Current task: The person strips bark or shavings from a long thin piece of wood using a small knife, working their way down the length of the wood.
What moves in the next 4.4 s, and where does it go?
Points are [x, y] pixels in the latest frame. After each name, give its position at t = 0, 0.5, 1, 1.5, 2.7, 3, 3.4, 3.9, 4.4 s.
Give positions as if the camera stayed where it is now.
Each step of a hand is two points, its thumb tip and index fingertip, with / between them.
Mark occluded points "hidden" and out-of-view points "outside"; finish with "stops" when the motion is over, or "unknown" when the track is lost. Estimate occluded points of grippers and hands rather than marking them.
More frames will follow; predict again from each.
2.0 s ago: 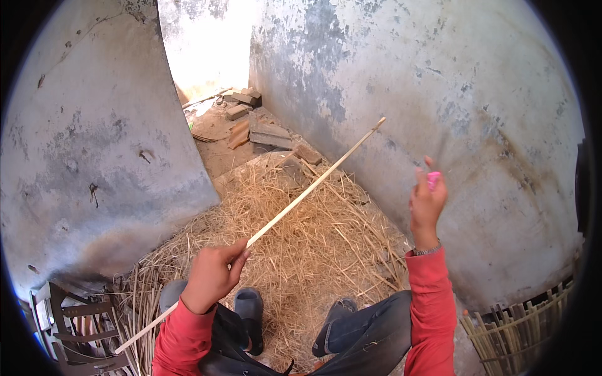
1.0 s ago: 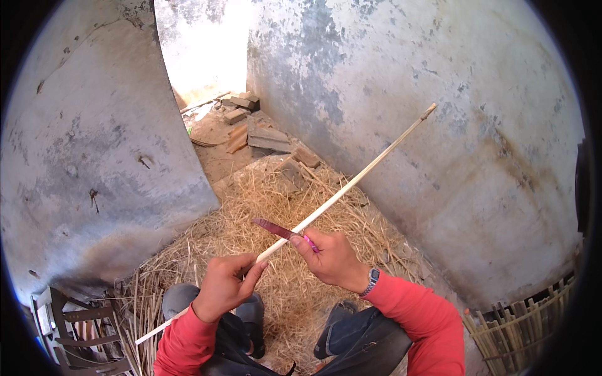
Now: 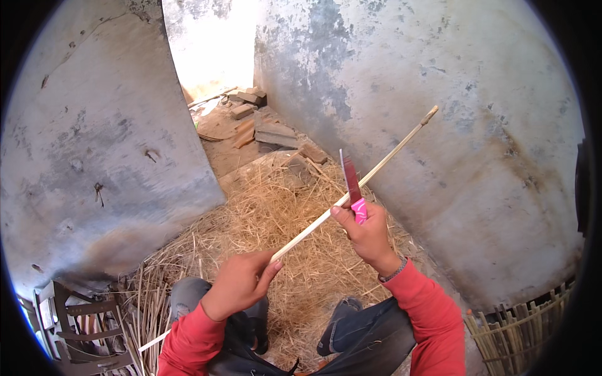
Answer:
long thin bamboo strip: [306, 232] [286, 222] [278, 224] [273, 227] [285, 225] [293, 216] [306, 220] [310, 219] [315, 218]
small knife with pink handle: [356, 193] [371, 199] hidden hidden [349, 248] [298, 242] [345, 189] [308, 222] [293, 243]
left hand: [282, 266]/[280, 260] [263, 247]/[269, 240] [256, 253]/[262, 237] [254, 254]/[260, 241] [273, 242]/[275, 246] [272, 241]/[274, 246] [280, 245]/[280, 250] [281, 249]/[279, 251] [280, 251]/[277, 251]
right hand: [335, 209]/[337, 214] [361, 196]/[361, 196] [410, 373]/outside [394, 310]/[397, 326] [346, 268]/[351, 254] [303, 246]/[306, 252] [340, 197]/[346, 222] [319, 219]/[326, 239] [304, 241]/[315, 256]

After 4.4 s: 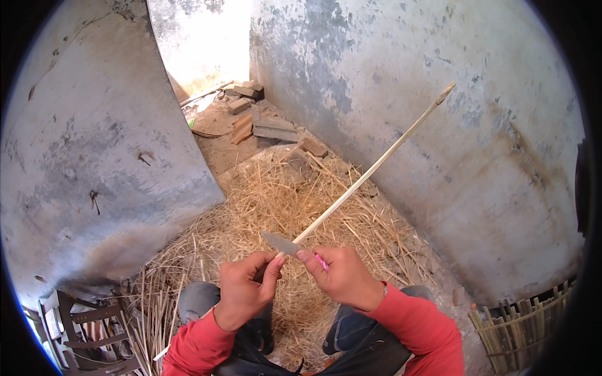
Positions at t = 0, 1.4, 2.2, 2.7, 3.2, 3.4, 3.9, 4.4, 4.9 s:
long thin bamboo strip: [318, 222] [310, 230] [296, 243] [290, 240] [294, 251] [298, 254] [297, 256] [309, 244] [300, 254]
small knife with pink handle: [295, 250] [295, 253] [371, 193] [352, 209] [394, 179] [375, 184] [343, 212] [285, 250] [400, 169]
left hand: [281, 259]/[279, 259] [287, 260]/[291, 256] [283, 265]/[258, 285] [275, 259]/[280, 255] [276, 265]/[279, 269] [281, 268]/[285, 275] [281, 270]/[286, 276] [291, 265]/[297, 265] [286, 269]/[296, 268]
right hand: [306, 248]/[319, 261] [299, 263]/[301, 281] [372, 187]/[369, 220] [341, 231]/[345, 227] [394, 185]/[390, 201] [382, 192]/[380, 214] [348, 218]/[352, 237] [296, 258]/[301, 267] [401, 176]/[394, 197]

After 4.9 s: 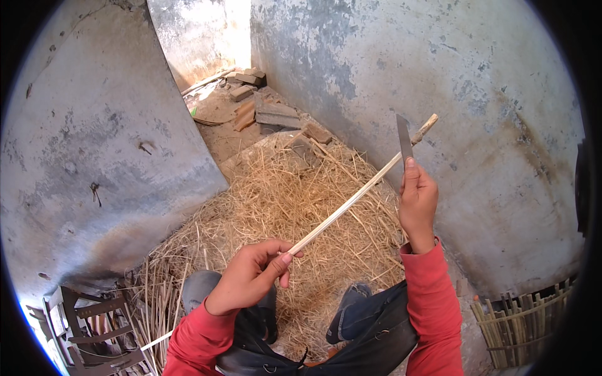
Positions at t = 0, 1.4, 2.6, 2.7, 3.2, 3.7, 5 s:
long thin bamboo strip: [305, 242] [310, 230] [305, 235] [305, 238] [306, 233] [309, 234] [315, 226]
small knife with pink handle: [407, 155] [284, 242] [300, 221] [333, 198] [377, 170] [328, 211] [360, 186]
left hand: [291, 257]/[300, 257] [291, 252]/[298, 253] [286, 248]/[296, 250] [286, 256]/[296, 248] [284, 258]/[291, 255] [290, 259]/[299, 256] [284, 254]/[291, 248]
right hand: [409, 162]/[401, 184] [296, 249]/[298, 256] [311, 229]/[309, 237] [326, 214]/[325, 224] [380, 180]/[379, 201] [335, 218]/[338, 230] [357, 208]/[353, 212]

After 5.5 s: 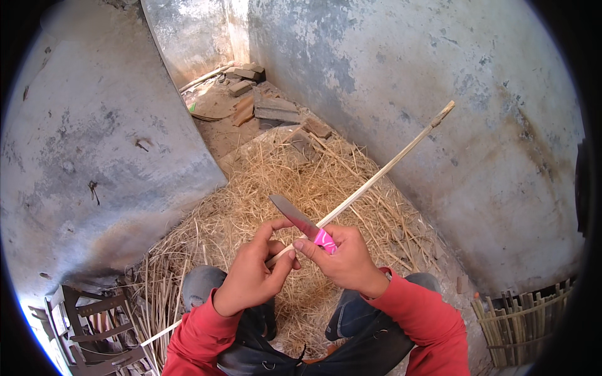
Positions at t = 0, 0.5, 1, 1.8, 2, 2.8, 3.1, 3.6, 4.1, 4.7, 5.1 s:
long thin bamboo strip: [320, 225] [317, 227] [301, 207] [315, 219] [311, 222] [317, 222] [318, 220] [318, 221] [320, 221] [322, 226] [327, 219]
small knife with pink handle: [309, 227] [325, 216] [374, 185] [361, 176] [336, 194] [365, 175] [322, 207] [352, 188] [296, 232] [379, 181] [379, 172]
left hand: [293, 253]/[290, 226] [288, 258]/[289, 248] [272, 244]/[272, 236] [286, 251]/[286, 246] [286, 252]/[285, 247] [290, 255]/[289, 251] [289, 254]/[288, 250] [289, 256]/[286, 251] [293, 257]/[289, 249] [248, 220]/[243, 199] [282, 263]/[283, 268]
right hand: [299, 244]/[305, 247] [315, 237]/[319, 240] [358, 207]/[360, 205] [362, 188]/[363, 208] [345, 201]/[348, 219] [363, 189]/[361, 206] [327, 212]/[333, 223] [342, 207]/[343, 221] [307, 235]/[317, 243] [353, 199]/[356, 213] [382, 179]/[377, 195]

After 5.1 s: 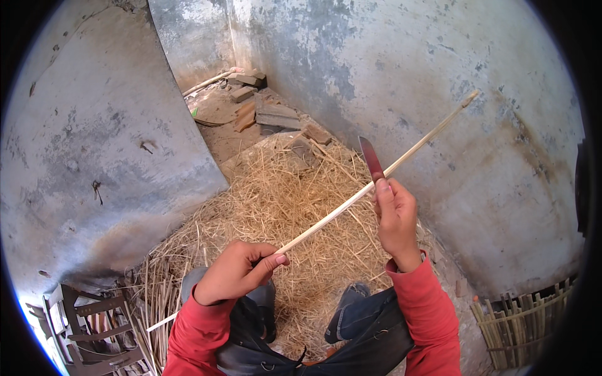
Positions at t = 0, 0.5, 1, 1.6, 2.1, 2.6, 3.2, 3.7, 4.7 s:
small knife with pink handle: [377, 175] [378, 173] [332, 206] [354, 190] [301, 229] [350, 198] [377, 176] [312, 224] [315, 223]
left hand: [284, 261]/[285, 266] [290, 261]/[289, 270] [287, 258]/[287, 269] [291, 258]/[293, 268] [289, 256]/[293, 268] [283, 257]/[286, 277] [284, 255]/[287, 275] [289, 254]/[292, 272] [296, 259]/[298, 268]
right hand: [380, 181]/[375, 196] [371, 187]/[368, 201] [346, 209]/[344, 224] [359, 199]/[355, 212] [314, 232]/[319, 243] [356, 202]/[353, 214] [366, 195]/[361, 208] [328, 225]/[327, 232] [330, 222]/[332, 228]

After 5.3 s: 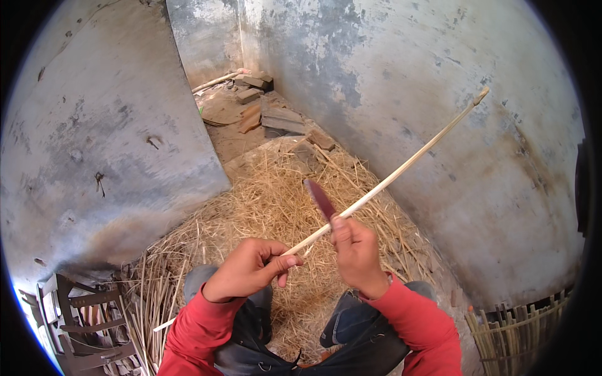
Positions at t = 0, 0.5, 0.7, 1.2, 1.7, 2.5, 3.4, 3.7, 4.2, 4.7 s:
long thin bamboo strip: [339, 219] [338, 222] [343, 220] [347, 210] [341, 205] [345, 207] [346, 207] [351, 209] [343, 209] [335, 210]
small knife with pink handle: [330, 213] [400, 177] [389, 184] [340, 211] [348, 196] [318, 222] [339, 209] [398, 172] [373, 181] [339, 200]
left hand: [296, 260]/[298, 268] [279, 266]/[280, 263] [284, 264]/[286, 262] [285, 262]/[286, 262] [284, 260]/[284, 266] [289, 259]/[289, 268] [292, 257]/[289, 258] [288, 260]/[285, 262] stops
right hand: [327, 225]/[327, 238] [401, 179]/[393, 197] [395, 188]/[383, 204] [355, 214]/[350, 227] [358, 208]/[354, 216] [329, 227]/[331, 235] [353, 210]/[354, 220] [393, 181]/[388, 194] [370, 189]/[370, 204] [345, 207]/[347, 216]

